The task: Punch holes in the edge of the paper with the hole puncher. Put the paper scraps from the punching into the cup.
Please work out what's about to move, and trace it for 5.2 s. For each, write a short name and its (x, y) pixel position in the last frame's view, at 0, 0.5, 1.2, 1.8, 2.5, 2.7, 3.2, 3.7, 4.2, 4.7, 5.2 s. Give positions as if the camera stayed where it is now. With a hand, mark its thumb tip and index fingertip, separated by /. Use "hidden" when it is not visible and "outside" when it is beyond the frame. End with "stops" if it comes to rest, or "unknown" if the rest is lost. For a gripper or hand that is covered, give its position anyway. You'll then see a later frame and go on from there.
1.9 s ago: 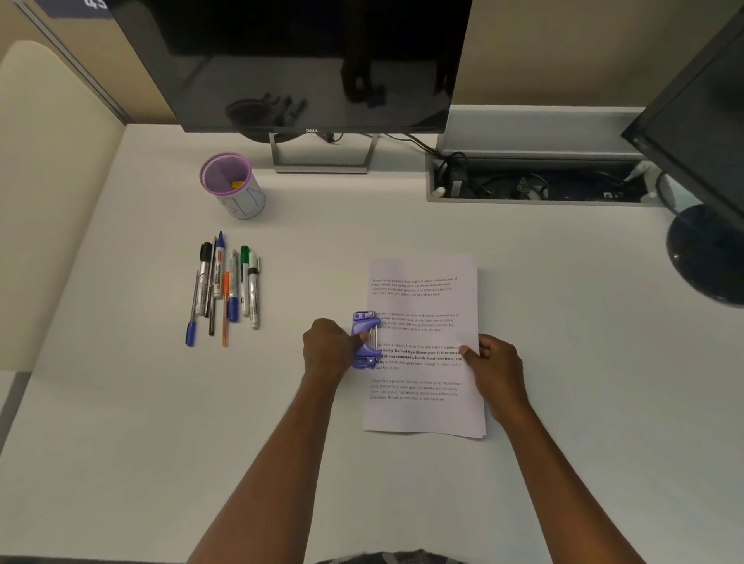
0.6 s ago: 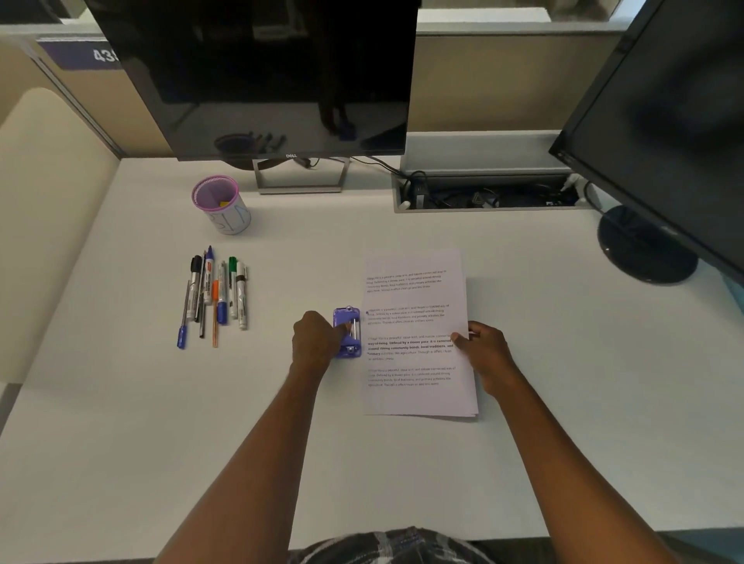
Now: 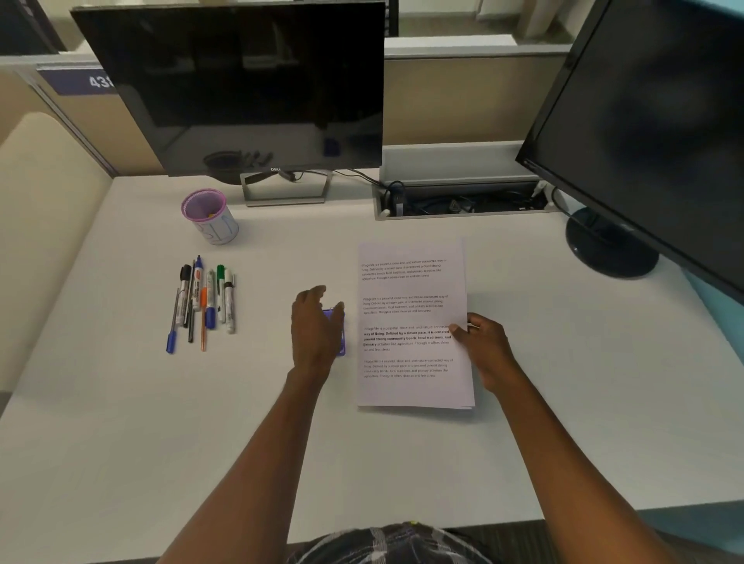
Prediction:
stack of printed paper: (414, 323) (418, 313) (441, 304) (439, 318) (430, 297) (427, 291) (425, 277) stops
left hand: (338, 306)/(324, 290) (389, 316)/(390, 312) (404, 310)/(409, 303) (407, 329)/(409, 316) (400, 311)/(398, 307) (397, 300)/(393, 298) (399, 284)/(382, 270) (397, 286)/(379, 272) (363, 298)/(341, 279) (328, 323)/(315, 314) (327, 326)/(324, 326)
right hand: (451, 327)/(449, 318) (464, 319)/(460, 308) (476, 315)/(476, 304) (470, 335)/(470, 323) (468, 316)/(471, 313) (464, 306)/(467, 304) (459, 288)/(473, 276) (460, 289)/(479, 276) (444, 311)/(460, 292) (373, 352)/(388, 323) (353, 384)/(364, 350)

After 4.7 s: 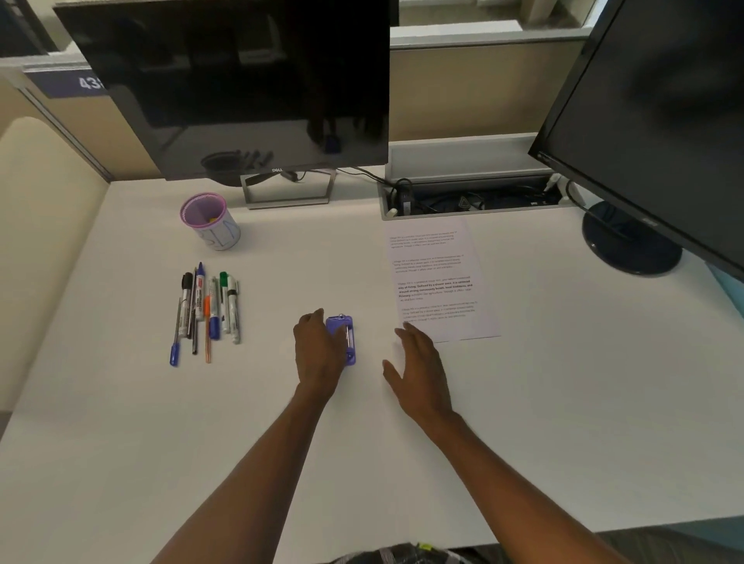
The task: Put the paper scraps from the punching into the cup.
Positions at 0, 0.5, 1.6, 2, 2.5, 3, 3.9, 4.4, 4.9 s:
purple hole puncher: (342, 340) (340, 340) (295, 337) (272, 331) stops
left hand: (337, 332)/(324, 322) (337, 335)/(333, 334) (285, 330)/(282, 325) (263, 324)/(261, 320) (291, 361)/(287, 334) (312, 374)/(306, 346) (313, 373)/(305, 343) (322, 383)/(311, 349) (323, 384)/(313, 348)
right hand: (386, 361)/(400, 330) (365, 394)/(376, 358) (361, 386)/(370, 359) (349, 361)/(359, 345) (345, 372)/(350, 356) (348, 361)/(346, 361) (317, 258)/(320, 266) (202, 193)/(204, 196) (196, 185)/(197, 184)

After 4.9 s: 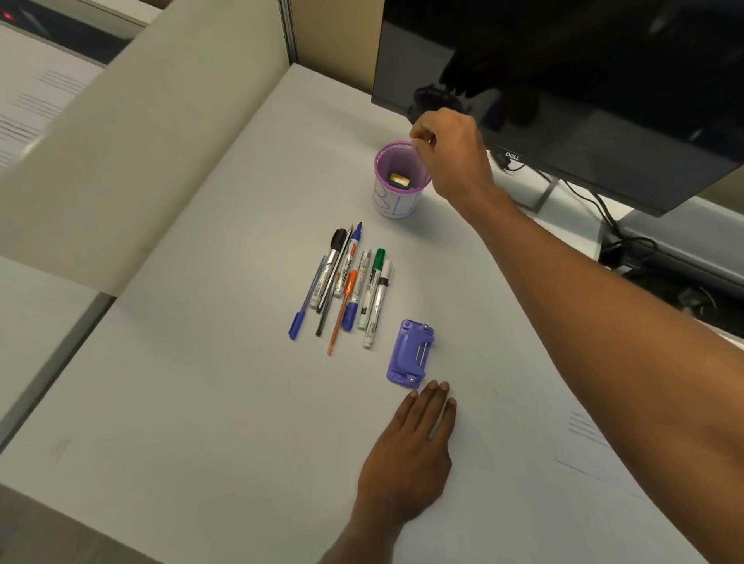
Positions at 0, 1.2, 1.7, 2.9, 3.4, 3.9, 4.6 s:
right hand: (416, 136)/(416, 133) (513, 374)/(511, 367) (501, 394)/(499, 394) (441, 228)/(445, 228) (407, 154)/(414, 153) (422, 142)/(421, 131) (523, 293)/(520, 281)

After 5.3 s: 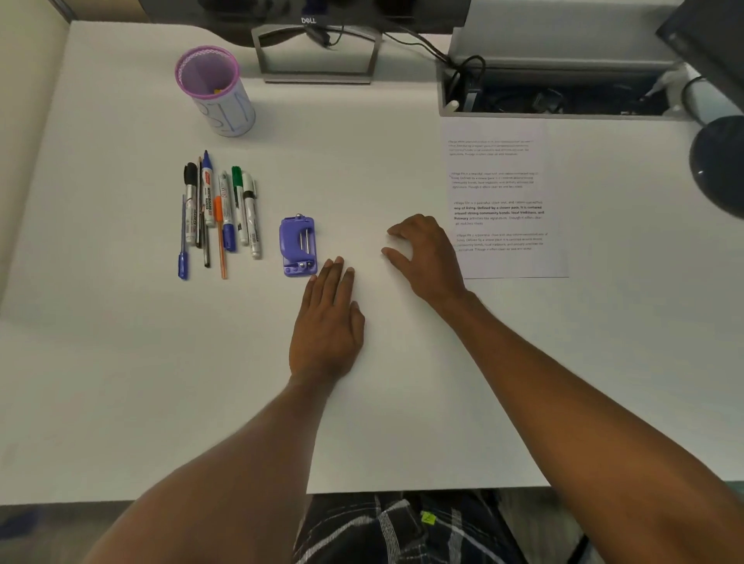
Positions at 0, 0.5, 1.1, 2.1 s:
left hand: (350, 304)/(344, 268) (351, 302)/(342, 267) (351, 303)/(343, 267) (365, 319)/(357, 280)
right hand: (389, 250)/(394, 238) (392, 240)/(393, 243) (382, 156)/(376, 159) (211, 41)/(211, 43)

